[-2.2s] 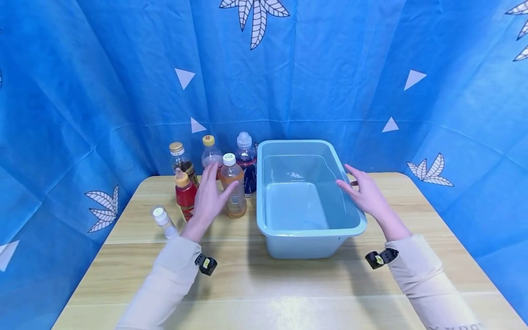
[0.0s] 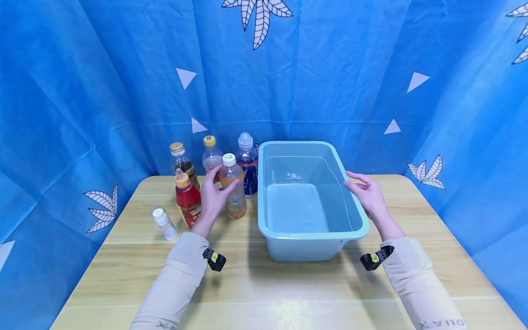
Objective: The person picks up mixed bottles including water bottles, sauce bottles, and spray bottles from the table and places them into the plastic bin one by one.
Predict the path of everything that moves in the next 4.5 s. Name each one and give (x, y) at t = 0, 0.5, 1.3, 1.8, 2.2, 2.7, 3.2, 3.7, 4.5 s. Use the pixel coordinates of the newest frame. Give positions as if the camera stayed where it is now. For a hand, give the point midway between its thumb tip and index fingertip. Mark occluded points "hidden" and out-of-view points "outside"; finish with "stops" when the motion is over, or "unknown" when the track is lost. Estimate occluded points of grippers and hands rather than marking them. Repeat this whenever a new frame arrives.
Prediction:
clear bottle with orange label and white cap: (233, 186) (233, 184) (236, 169) (247, 151) (264, 140) (278, 127) (285, 130) (289, 142) (299, 156)
left hand: (226, 172) (227, 169) (231, 152) (245, 132) (263, 120) (277, 105) (284, 109) (288, 122) (297, 139)

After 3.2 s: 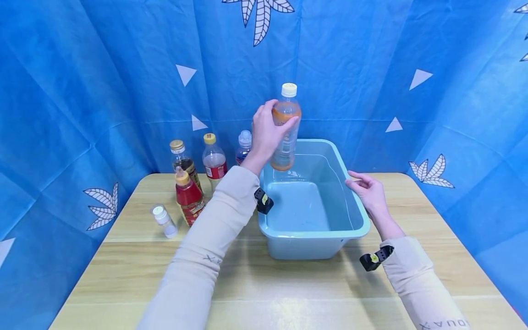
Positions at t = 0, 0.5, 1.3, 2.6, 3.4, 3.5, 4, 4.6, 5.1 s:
clear bottle with orange label and white cap: (285, 129) (289, 140) (299, 155) (307, 166) stops
left hand: (285, 108) (288, 120) (297, 137) (306, 150) (308, 150) (308, 150) (309, 148) (308, 143) (306, 132)

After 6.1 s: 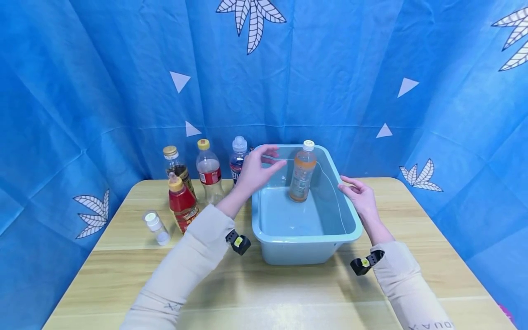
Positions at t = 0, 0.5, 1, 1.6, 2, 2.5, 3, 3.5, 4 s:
left hand: (279, 154) (255, 171) (230, 183) (200, 198) (178, 207) (154, 212) (144, 215) stops

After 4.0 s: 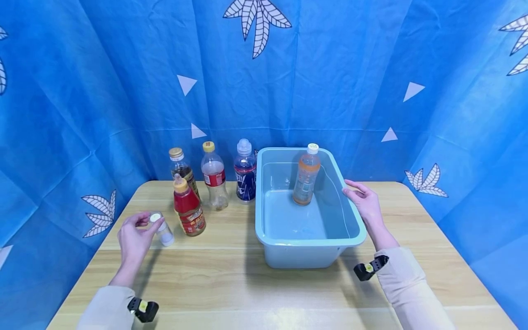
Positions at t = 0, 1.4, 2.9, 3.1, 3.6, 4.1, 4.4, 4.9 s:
small white-capped shaker bottle: (162, 229) (175, 229) (220, 211) (226, 209) (241, 195) (256, 178) (267, 170) (283, 168)
left hand: (151, 216) (163, 217) (208, 196) (214, 193) (231, 179) (252, 160) (264, 151) (282, 147)

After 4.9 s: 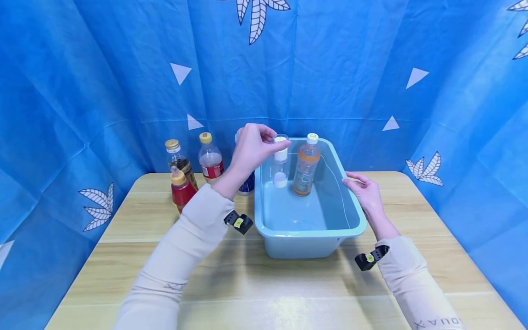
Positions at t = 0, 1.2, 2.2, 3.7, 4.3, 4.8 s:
small white-capped shaker bottle: (280, 162) (301, 170) (306, 181) (314, 195) (313, 199) (312, 200)
left hand: (280, 140) (304, 152) (308, 166) (317, 181) (316, 186) (315, 187)

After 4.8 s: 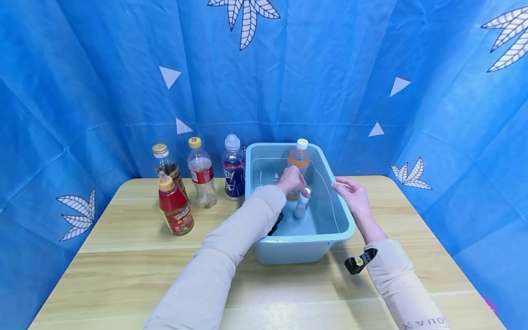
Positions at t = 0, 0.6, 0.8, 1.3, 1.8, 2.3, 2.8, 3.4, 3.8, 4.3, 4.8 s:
left hand: (305, 190) (302, 192) (301, 190) (298, 179) (302, 167) (294, 163) (278, 164) (249, 172) (226, 177) (194, 182) (171, 185)

